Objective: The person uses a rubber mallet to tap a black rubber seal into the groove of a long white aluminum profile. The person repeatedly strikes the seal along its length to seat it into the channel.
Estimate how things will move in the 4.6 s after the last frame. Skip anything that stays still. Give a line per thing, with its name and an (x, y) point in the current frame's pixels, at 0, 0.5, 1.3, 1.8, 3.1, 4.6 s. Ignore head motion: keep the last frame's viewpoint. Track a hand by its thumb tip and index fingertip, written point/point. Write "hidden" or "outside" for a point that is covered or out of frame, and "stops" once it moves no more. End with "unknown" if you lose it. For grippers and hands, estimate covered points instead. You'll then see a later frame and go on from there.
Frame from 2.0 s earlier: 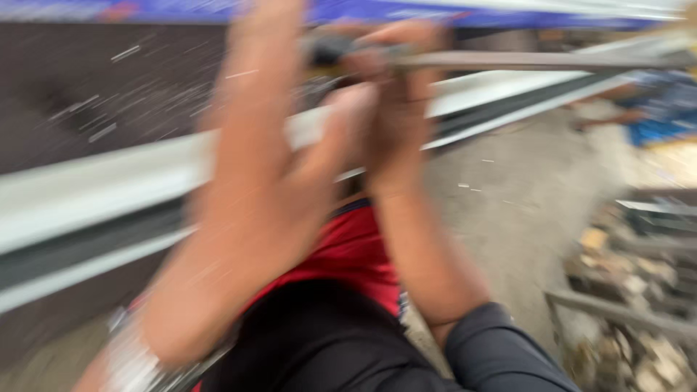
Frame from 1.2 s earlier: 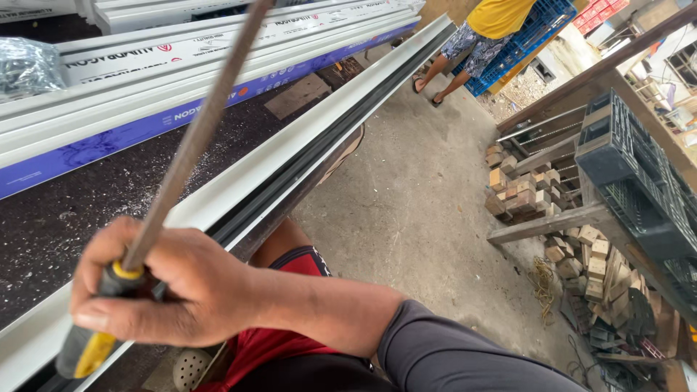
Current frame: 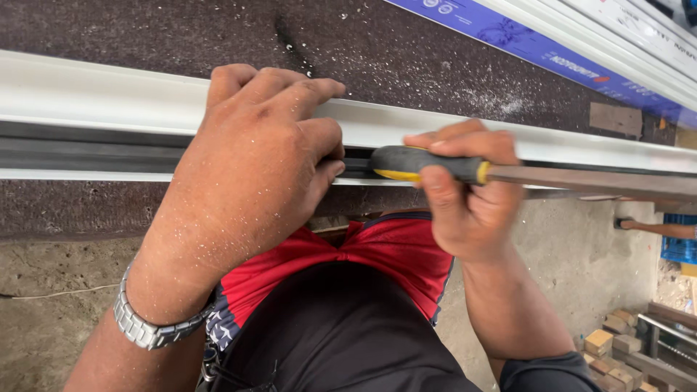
metal file with black and yellow handle: (523, 175) (536, 199) (631, 217) (631, 204) (551, 195) (574, 150)
long white aluminum profile with black rubber seal: (365, 142) (360, 146) (372, 141) (379, 142) (392, 149) (402, 143)
left hand: (336, 160)/(325, 153) (328, 163)/(318, 157) (319, 159)/(307, 160) (311, 162)/(304, 158) (379, 201)/(388, 163) (362, 193)/(376, 154)
right hand: (469, 166)/(485, 148) (438, 178)/(450, 154) (483, 167)/(489, 153) (515, 169)/(516, 162) (497, 188)/(523, 167) (487, 161)/(500, 149)

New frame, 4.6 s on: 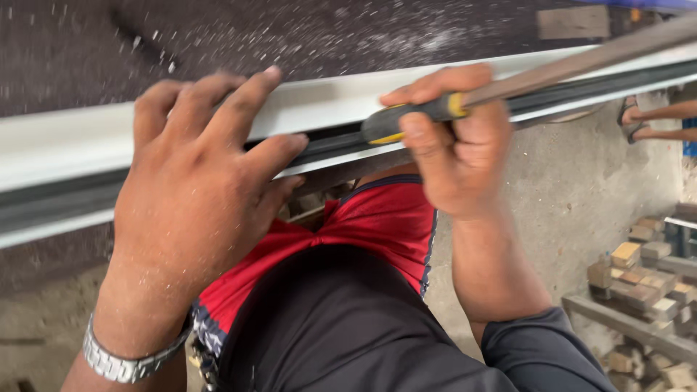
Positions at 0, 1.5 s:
metal file with black and yellow handle: (495, 91) (539, 173)
long white aluminum profile with black rubber seal: (332, 122) (312, 127)
left hand: (290, 186)/(290, 143) (296, 146)/(284, 147)
right hand: (410, 123)/(424, 107) (443, 116)/(444, 112)

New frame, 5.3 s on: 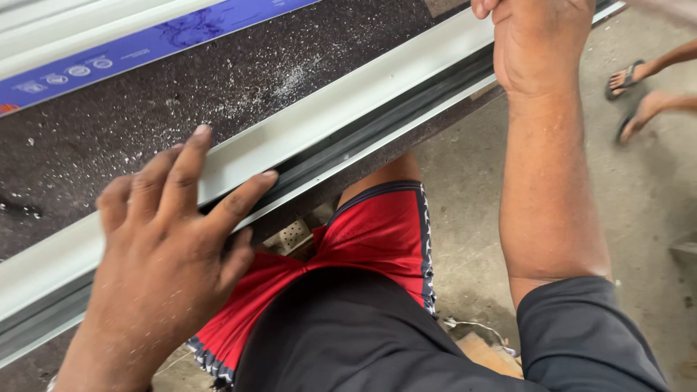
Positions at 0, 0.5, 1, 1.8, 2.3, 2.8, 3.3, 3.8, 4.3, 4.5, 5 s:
metal file with black and yellow handle: (648, 9) (610, 57) (515, 72) (470, 97) (411, 125) (441, 153) (474, 161) (381, 193) (375, 224) (379, 242) (376, 227)
long white aluminum profile with black rubber seal: (316, 136) (298, 128) (276, 145) (268, 157) (265, 163) (260, 163) (254, 159) (241, 169) (233, 175) stops
left hand: (257, 235)/(272, 172) (248, 218)/(252, 164) (249, 212)/(233, 178) (252, 212)/(226, 176) (258, 218)/(227, 175) (251, 203)/(231, 175) (244, 211)/(226, 176) (233, 236)/(219, 199) (230, 236)/(210, 205) (229, 235)/(207, 206) (230, 233)/(202, 203)
right hand: outside (517, 34)/(521, 35) (475, 58)/(469, 63) (432, 96)/(434, 100) (379, 115)/(383, 118) (367, 132)/(370, 132) (374, 133)/(383, 134) (329, 190)/(325, 162) (315, 201)/(311, 168) (310, 218)/(310, 172) (328, 205)/(316, 167)

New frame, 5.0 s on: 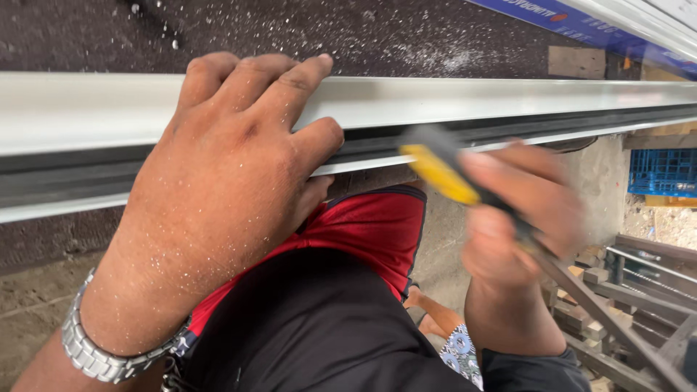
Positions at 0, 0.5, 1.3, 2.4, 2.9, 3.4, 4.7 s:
metal file with black and yellow handle: (544, 259) (531, 233) (539, 217) (513, 215) (487, 227) (457, 241) (590, 241)
long white aluminum profile with black rubber seal: (359, 122) (367, 118) (385, 119) (456, 77) (438, 74) (423, 72) (331, 96)
left hand: (317, 186)/(312, 139) (310, 182)/(309, 139) (299, 177)/(300, 134) (335, 127)/(350, 83) unknown
right hand: (477, 209)/(481, 163) (494, 189)/(498, 153) (517, 179)/(520, 153) (511, 163)/(496, 137) unknown

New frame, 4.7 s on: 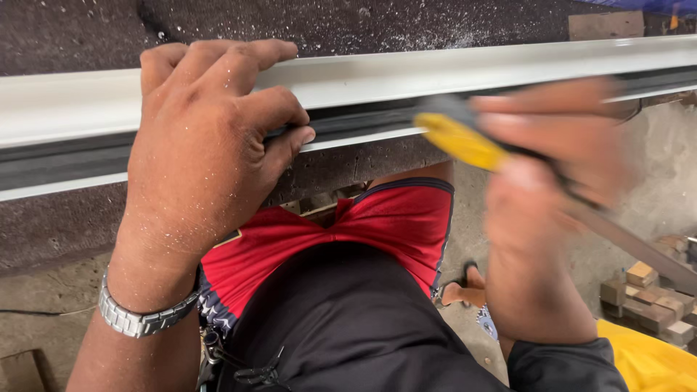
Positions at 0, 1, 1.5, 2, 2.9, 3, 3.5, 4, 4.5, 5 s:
metal file with black and yellow handle: (588, 218) (576, 103) (543, 102) (538, 101) (556, 110) (600, 137) (543, 102) (629, 109) (606, 101) (619, 109)
long white aluminum profile with black rubber seal: (343, 100) (345, 99) (342, 100) (343, 97) (326, 104) (330, 99) (318, 98) (339, 97) (365, 92) (383, 96)
left hand: (304, 132)/(287, 127) (299, 124)/(283, 129) (296, 123)/(280, 128) (294, 122)/(274, 127) (297, 123)/(276, 128) (296, 124)/(277, 127) (287, 121)/(274, 128) (289, 122)/(271, 125) (292, 120)/(267, 128) (288, 138)/(274, 118)
right hand: (508, 159)/(500, 125) (477, 77)/(475, 84) (466, 73)/(475, 97) (464, 70)/(482, 93) (430, 74)/(440, 87) (411, 75)/(421, 90) (407, 63)/(409, 74) (533, 86)/(524, 87) (545, 69)/(537, 82) (560, 73)/(547, 90)

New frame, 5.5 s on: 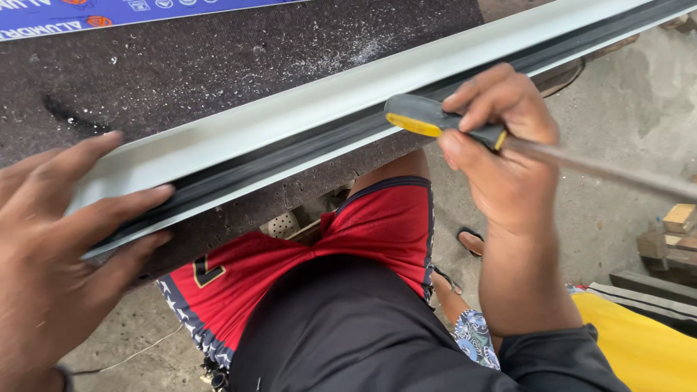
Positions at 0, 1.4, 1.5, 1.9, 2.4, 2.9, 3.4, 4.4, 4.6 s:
metal file with black and yellow handle: (534, 150) (475, 125) (527, 142) (477, 117) (450, 120) (428, 135) (482, 139) (467, 127) (455, 124)
long white aluminum profile with black rubber seal: (316, 122) (288, 139) (292, 135) (296, 135) (296, 131) (295, 130) (302, 131) (299, 131) (281, 135)
left hand: (159, 240)/(159, 193) (264, 190)/(277, 150) (265, 192)/(276, 151) (266, 193)/(281, 148) (271, 194)/(279, 145) (273, 196)/(282, 146) (275, 195)/(283, 148) (210, 219)/(228, 167) (209, 224)/(226, 166)
right hand: (449, 133)/(476, 118) (410, 126)/(425, 104) (434, 136)/(449, 113) (434, 123)/(447, 102) (387, 138)/(398, 113) (370, 143)/(382, 116) (416, 126)/(423, 111) (393, 134)/(400, 116) (383, 141)/(397, 116)

